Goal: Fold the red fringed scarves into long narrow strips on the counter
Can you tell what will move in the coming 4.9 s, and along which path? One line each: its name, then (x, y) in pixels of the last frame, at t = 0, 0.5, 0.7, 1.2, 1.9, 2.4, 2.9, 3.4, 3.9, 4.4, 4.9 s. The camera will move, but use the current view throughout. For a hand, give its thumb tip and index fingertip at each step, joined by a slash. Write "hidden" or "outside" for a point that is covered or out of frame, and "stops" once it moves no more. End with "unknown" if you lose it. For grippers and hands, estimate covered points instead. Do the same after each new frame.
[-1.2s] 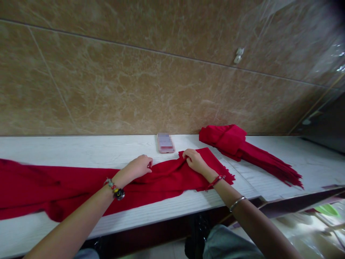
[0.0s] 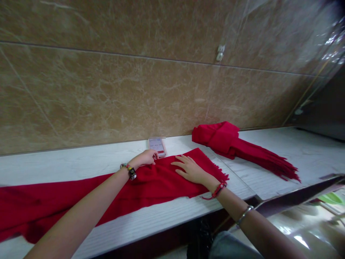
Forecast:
long red fringed scarf: (135, 191) (134, 195) (128, 200) (107, 182) (118, 183) (118, 184) (104, 204) (101, 202) (108, 205) (109, 196) (109, 196)
left hand: (155, 163)/(158, 162) (160, 160)/(160, 156) (151, 171)/(150, 164) (126, 195)/(131, 194) (127, 207)/(128, 208) (150, 200)/(158, 187) (92, 192)/(95, 192) (76, 184)/(82, 186) (98, 190)/(104, 193) (107, 171)/(109, 172) (104, 169)/(104, 171)
right hand: (177, 171)/(171, 165) (175, 171)/(174, 160) (175, 172)/(172, 160) (169, 198)/(165, 199) (186, 202)/(175, 192) (191, 198)/(182, 194) (146, 194)/(140, 178) (148, 195)/(143, 174) (148, 195)/(143, 184) stops

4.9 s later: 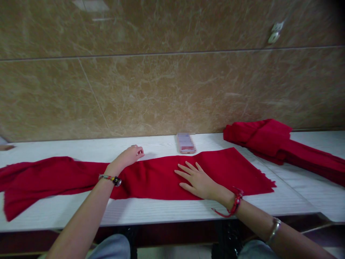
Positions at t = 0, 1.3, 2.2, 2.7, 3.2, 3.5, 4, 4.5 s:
long red fringed scarf: (148, 178) (143, 182) (149, 165) (154, 161) (149, 163) (149, 163) (151, 166) (154, 188)
left hand: (142, 155)/(142, 158) (133, 168)/(135, 169) (161, 186)/(164, 179) (162, 174)/(175, 170) (179, 176)/(181, 174) (178, 179)/(178, 180) (178, 191)/(179, 191) (174, 170)/(176, 171)
right hand: (180, 185)/(174, 172) (159, 185)/(157, 171) (192, 197)/(184, 187) (206, 185)/(197, 177) (206, 179)/(204, 176) (208, 178)/(206, 179) (208, 190)/(207, 195) (209, 195)/(203, 195)

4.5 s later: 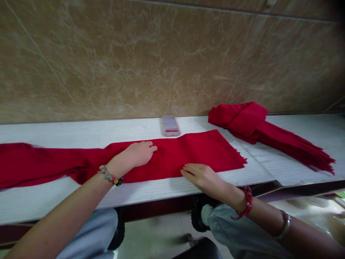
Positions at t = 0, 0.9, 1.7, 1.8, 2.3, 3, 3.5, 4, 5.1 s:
long red fringed scarf: (132, 173) (126, 155) (126, 154) (125, 155) (122, 157) (120, 165) (115, 164) (119, 167) (115, 168)
left hand: (155, 154)/(157, 155) (149, 179)/(155, 175) (136, 172)/(142, 172) (126, 175)/(133, 175) (118, 177)/(128, 175) (56, 167)/(77, 154) outside (50, 158)/(66, 154) (66, 147)/(75, 148)
right hand: (188, 175)/(183, 175) (175, 177)/(172, 178) (169, 175)/(168, 180) (166, 176)/(165, 181) (145, 178)/(142, 181) (138, 177)/(136, 181) stops

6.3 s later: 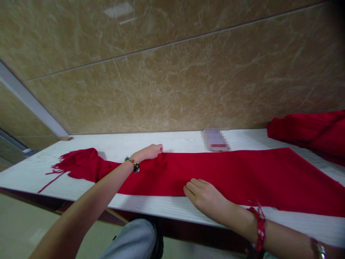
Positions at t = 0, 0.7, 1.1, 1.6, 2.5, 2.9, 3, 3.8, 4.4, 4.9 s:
long red fringed scarf: (168, 173) (170, 174) (171, 173) (170, 174) (174, 178) (174, 174) (173, 174) (175, 173) (184, 160) (236, 160)
right hand: (189, 192)/(187, 195) (190, 191)/(185, 193) (191, 193)/(179, 185) (188, 196)/(177, 184) (189, 196)/(181, 182) (190, 193)/(185, 192) (187, 193)/(185, 195) (198, 195)/(196, 200) (223, 178)/(217, 178) outside

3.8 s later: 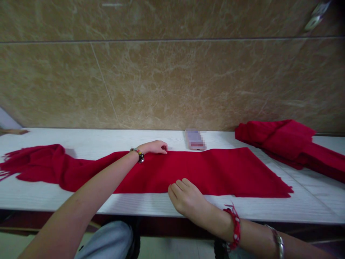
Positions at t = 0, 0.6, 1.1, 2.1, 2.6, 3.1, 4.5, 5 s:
long red fringed scarf: (155, 172) (164, 158) (210, 158) (214, 173) (214, 173) (210, 172) (190, 159) (188, 159)
left hand: (166, 154)/(166, 154) (177, 133)/(178, 130) (236, 127)/(239, 125) (250, 145)/(253, 138) (257, 142)/(258, 134) (254, 144)/(250, 144) (206, 172)/(216, 172) (205, 175)/(214, 177)
right hand: (175, 191)/(173, 196) (196, 173)/(192, 174) (310, 166)/(293, 168) (296, 184)/(282, 184) (294, 184)/(270, 175) (293, 183)/(273, 175) (279, 182)/(268, 179) (280, 185)/(267, 181)

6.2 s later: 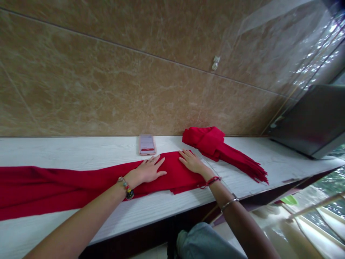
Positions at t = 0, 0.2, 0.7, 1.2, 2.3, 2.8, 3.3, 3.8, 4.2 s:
long red fringed scarf: (113, 177) (105, 177) (120, 186) (119, 180) (111, 178) (105, 178) (98, 173) (101, 184) (96, 184)
left hand: (165, 172)/(164, 159) (156, 156)/(157, 153) (153, 159)/(151, 158) (153, 155)/(151, 154) (170, 184)/(170, 163) (161, 185)/(159, 161) (107, 189)/(123, 187) (89, 202)/(96, 192) (58, 197)/(78, 192)

